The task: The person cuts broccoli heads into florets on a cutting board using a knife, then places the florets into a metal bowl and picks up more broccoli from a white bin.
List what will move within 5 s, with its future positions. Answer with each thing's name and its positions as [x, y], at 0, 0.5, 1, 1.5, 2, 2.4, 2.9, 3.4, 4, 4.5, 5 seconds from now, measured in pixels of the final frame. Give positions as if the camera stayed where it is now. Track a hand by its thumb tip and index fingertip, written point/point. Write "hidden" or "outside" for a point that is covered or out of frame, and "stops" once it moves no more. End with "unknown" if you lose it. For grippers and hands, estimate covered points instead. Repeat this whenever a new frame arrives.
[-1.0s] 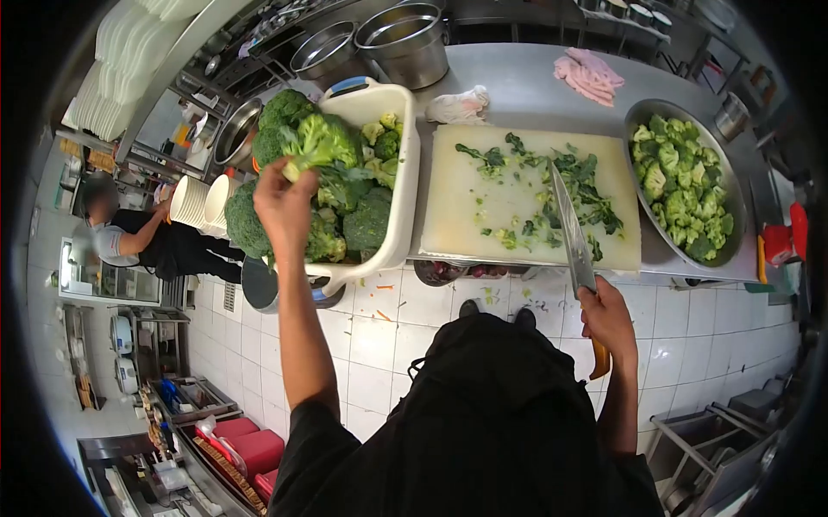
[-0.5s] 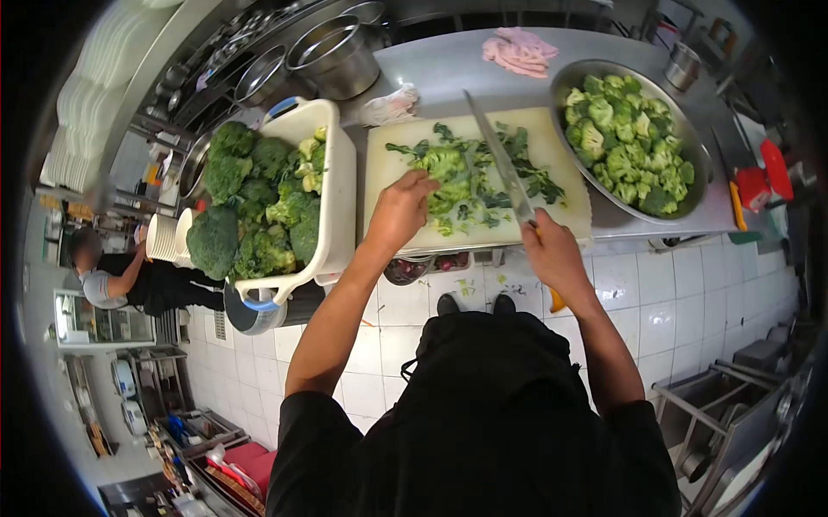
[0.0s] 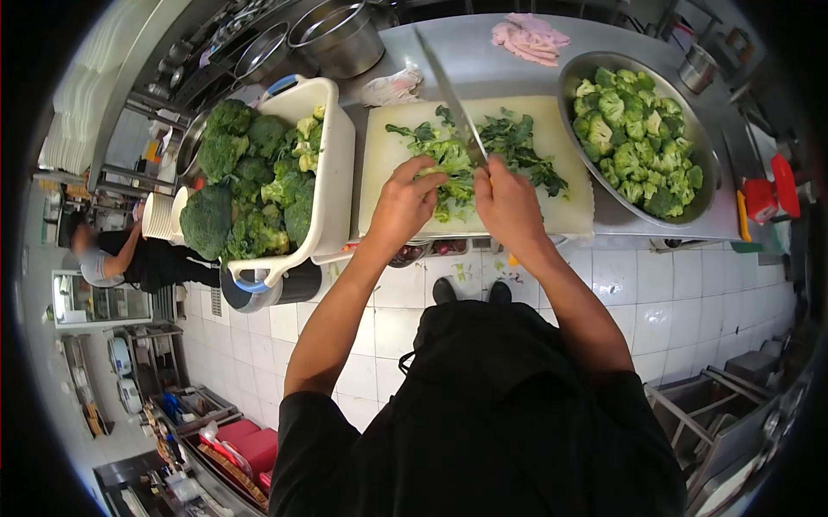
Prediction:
large knife with orange handle: [471, 140] [484, 155] [505, 156] [458, 149] [453, 141] [471, 151] [457, 147] [469, 141] [463, 148] [464, 161] [461, 136]
left hand: [432, 190]/[445, 177] [431, 186]/[438, 166] [437, 173]/[426, 152] [428, 184]/[425, 163] [446, 184]/[440, 163] [444, 177]/[443, 156] [437, 171]/[428, 149] [435, 175]/[426, 153] [421, 185]/[431, 164] [431, 191]/[425, 168] [421, 191]/[428, 169]
right hand: [480, 175]/[486, 175] [490, 179]/[495, 175] [512, 180]/[516, 176] [471, 174]/[477, 172] [467, 165]/[472, 161] [488, 167]/[489, 158] [469, 176]/[475, 169] [486, 167]/[489, 160] [475, 177]/[483, 177] [480, 187]/[485, 185] [468, 175]/[476, 173]

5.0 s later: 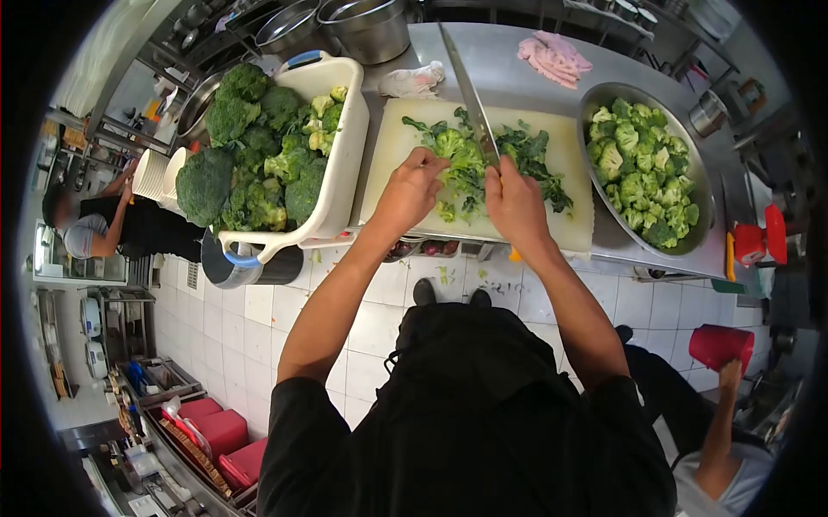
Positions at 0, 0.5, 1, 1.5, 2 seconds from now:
large knife with orange handle: [486, 140] [505, 153] [485, 136] [467, 150] [484, 154]
broccoli head with pale stalk: [461, 162] [462, 157] [460, 161] [458, 166] [441, 158]
left hand: [435, 187]/[446, 167] [445, 180]/[441, 162] [439, 177]/[444, 158] [436, 174]/[442, 154] [418, 176]/[417, 154]
right hand: [488, 178]/[494, 178] [507, 178]/[512, 175] [487, 171]/[493, 170] [484, 183]/[486, 180] [491, 180]/[495, 180]

